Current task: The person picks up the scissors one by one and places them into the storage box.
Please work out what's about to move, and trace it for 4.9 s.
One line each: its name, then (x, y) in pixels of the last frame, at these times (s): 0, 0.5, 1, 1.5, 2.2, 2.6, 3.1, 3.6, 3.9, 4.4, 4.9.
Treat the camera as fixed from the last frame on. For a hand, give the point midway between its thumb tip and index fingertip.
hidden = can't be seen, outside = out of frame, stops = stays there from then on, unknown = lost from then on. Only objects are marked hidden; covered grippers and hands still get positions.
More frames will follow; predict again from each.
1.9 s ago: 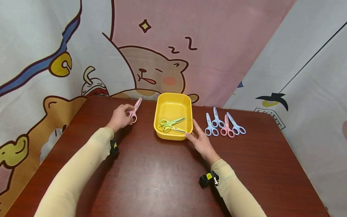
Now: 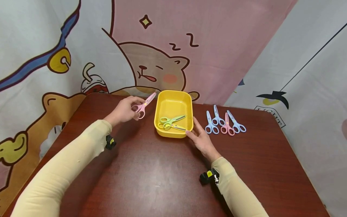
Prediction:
pink scissors: (145, 105) (148, 107) (152, 108) (157, 111) (164, 114) (168, 117) (172, 120) (174, 122) (173, 123) (173, 126) (175, 126)
left hand: (145, 109) (148, 111) (152, 111) (157, 113) (163, 116) (167, 118) (171, 119) (173, 121) (173, 122) (174, 124) (171, 122)

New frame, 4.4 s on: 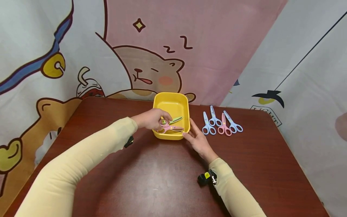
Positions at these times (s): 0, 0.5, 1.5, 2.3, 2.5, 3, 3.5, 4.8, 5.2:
left hand: (170, 126) (168, 123) (163, 119) (158, 118) (159, 119) (162, 122) stops

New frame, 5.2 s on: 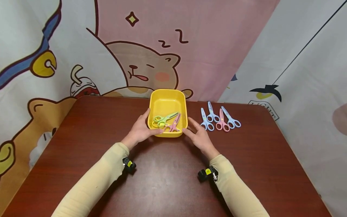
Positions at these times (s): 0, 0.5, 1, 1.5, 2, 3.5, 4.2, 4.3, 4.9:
right hand: (190, 123) (202, 121) (211, 122) stops

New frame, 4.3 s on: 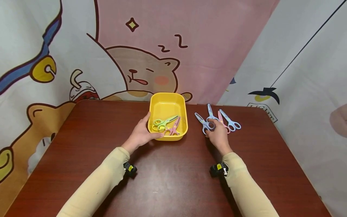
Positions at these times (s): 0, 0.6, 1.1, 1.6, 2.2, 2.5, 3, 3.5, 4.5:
light blue scissors: (204, 124) (204, 123) (204, 122) (202, 121) (202, 119) (202, 118) (199, 115) (197, 114) (189, 110)
right hand: (212, 126) (212, 126) (212, 126) (211, 124) (212, 122) (212, 120) (210, 118) (208, 116) (201, 112)

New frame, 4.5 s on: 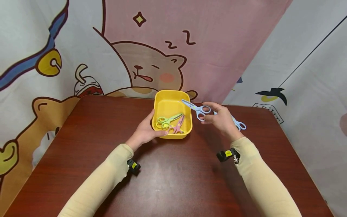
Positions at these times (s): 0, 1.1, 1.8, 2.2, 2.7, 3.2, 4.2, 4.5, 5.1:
light blue scissors: (196, 109) (188, 105) (184, 104) (181, 103) (179, 103) (176, 104) (173, 102) (173, 102) (172, 107)
right hand: (206, 111) (197, 106) (193, 104) (190, 102) (187, 102) (184, 103) (184, 100) (181, 102) (180, 103)

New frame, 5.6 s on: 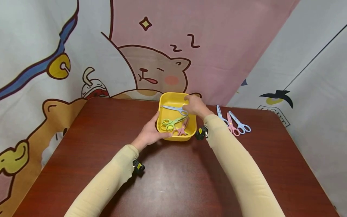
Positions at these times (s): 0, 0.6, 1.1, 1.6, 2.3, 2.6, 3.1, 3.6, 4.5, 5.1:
right hand: (188, 103) (194, 103) (205, 105) (211, 108) (221, 114) (224, 117) (224, 119) stops

